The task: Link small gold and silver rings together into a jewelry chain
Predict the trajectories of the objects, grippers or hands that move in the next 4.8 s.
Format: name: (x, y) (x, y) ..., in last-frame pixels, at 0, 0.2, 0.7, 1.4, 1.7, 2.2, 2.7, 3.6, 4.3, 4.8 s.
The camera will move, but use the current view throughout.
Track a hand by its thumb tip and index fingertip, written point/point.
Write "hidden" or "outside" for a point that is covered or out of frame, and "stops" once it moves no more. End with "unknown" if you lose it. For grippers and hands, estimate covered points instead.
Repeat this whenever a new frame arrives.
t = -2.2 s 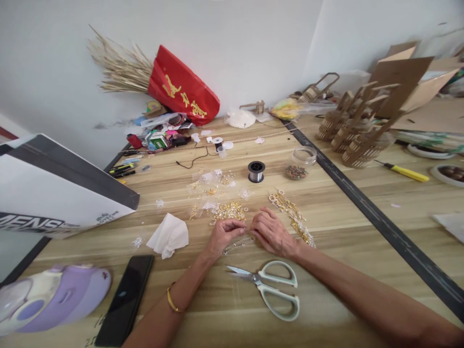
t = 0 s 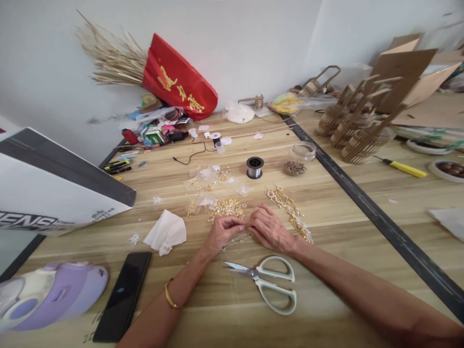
small gold ring link: (246, 225) (246, 225) (246, 225) (246, 223) (259, 203) (277, 188) (279, 185) (277, 187) (257, 205) (233, 208)
small metal clasp ring: hidden hidden hidden hidden hidden hidden hidden (267, 192) (240, 210) (231, 212)
left hand: (247, 229)/(247, 226) (249, 230)/(247, 227) (248, 229)/(245, 224) (246, 227)/(245, 219) (242, 222)/(245, 222) (262, 199)/(270, 195) (267, 196)/(270, 196) (268, 193)/(266, 197) (240, 206)/(238, 205) (231, 212)/(231, 209)
right hand: (251, 227)/(248, 229) (251, 228)/(247, 230) (250, 230)/(246, 229) (251, 224)/(250, 226) (262, 205)/(261, 208) (278, 190)/(275, 195) (279, 188)/(276, 194) (277, 189)/(275, 195) (260, 207)/(259, 210) (236, 210)/(233, 214)

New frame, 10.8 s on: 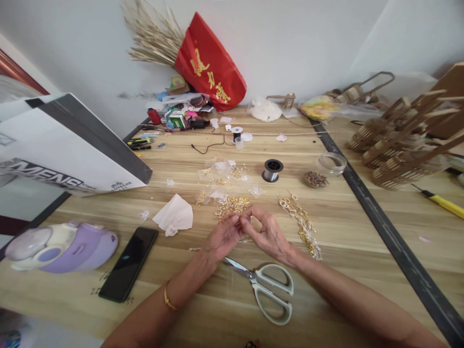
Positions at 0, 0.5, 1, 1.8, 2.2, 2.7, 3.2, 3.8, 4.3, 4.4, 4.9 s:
small gold ring link: (240, 218) (241, 219) (239, 215) (238, 216) (238, 217) (239, 217) (239, 215) (241, 213) (240, 214) (240, 211) (256, 209)
small metal clasp ring: (239, 220) (239, 221) (238, 216) (237, 216) (237, 217) (237, 217) (237, 215) (237, 214) (239, 215) (238, 213) (254, 209)
left hand: (240, 218)/(237, 217) (240, 218)/(237, 217) (238, 215)/(236, 214) (238, 214)/(237, 217) (237, 214)/(238, 216) (239, 216)/(240, 215) (237, 214)/(238, 214) (239, 214)/(240, 213) (240, 214)/(240, 219) (242, 214)/(240, 218) (256, 210)/(255, 215)
right hand: (243, 220)/(243, 226) (241, 219)/(242, 225) (240, 216)/(237, 220) (238, 218)/(239, 223) (239, 219)/(241, 224) (238, 219)/(240, 222) (238, 219)/(238, 221) (242, 214)/(242, 218) (242, 215)/(241, 218) (245, 214)/(243, 210) (257, 214)/(259, 214)

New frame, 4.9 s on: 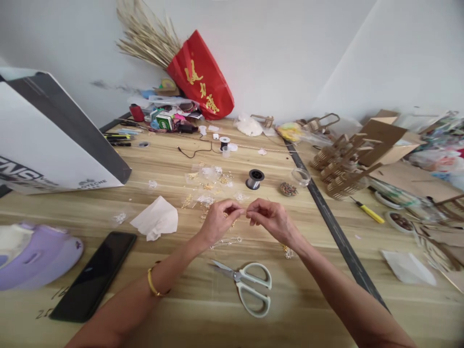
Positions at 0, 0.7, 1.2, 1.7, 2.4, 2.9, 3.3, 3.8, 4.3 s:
small gold ring link: (246, 211) (254, 221) (261, 223) (277, 221) (289, 218) (285, 216) (284, 214) (316, 210) (274, 234)
small metal clasp ring: (244, 211) (252, 220) (256, 221) hidden hidden hidden hidden hidden hidden
left hand: (246, 211)/(245, 216) (254, 221)/(253, 225) (257, 223)/(256, 228) (262, 265)/(267, 252) (269, 246)/(269, 228) (251, 239)/(250, 223) (232, 219)/(233, 224) (233, 220)/(233, 223) (282, 251)/(291, 232)
right hand: (247, 214)/(248, 216) (257, 225)/(254, 227) (264, 226)/(261, 230) (277, 222)/(277, 224) (290, 218)/(289, 222) (286, 218)/(285, 220) (285, 215)/(284, 218) (319, 212)/(316, 213) (284, 237)/(281, 236)

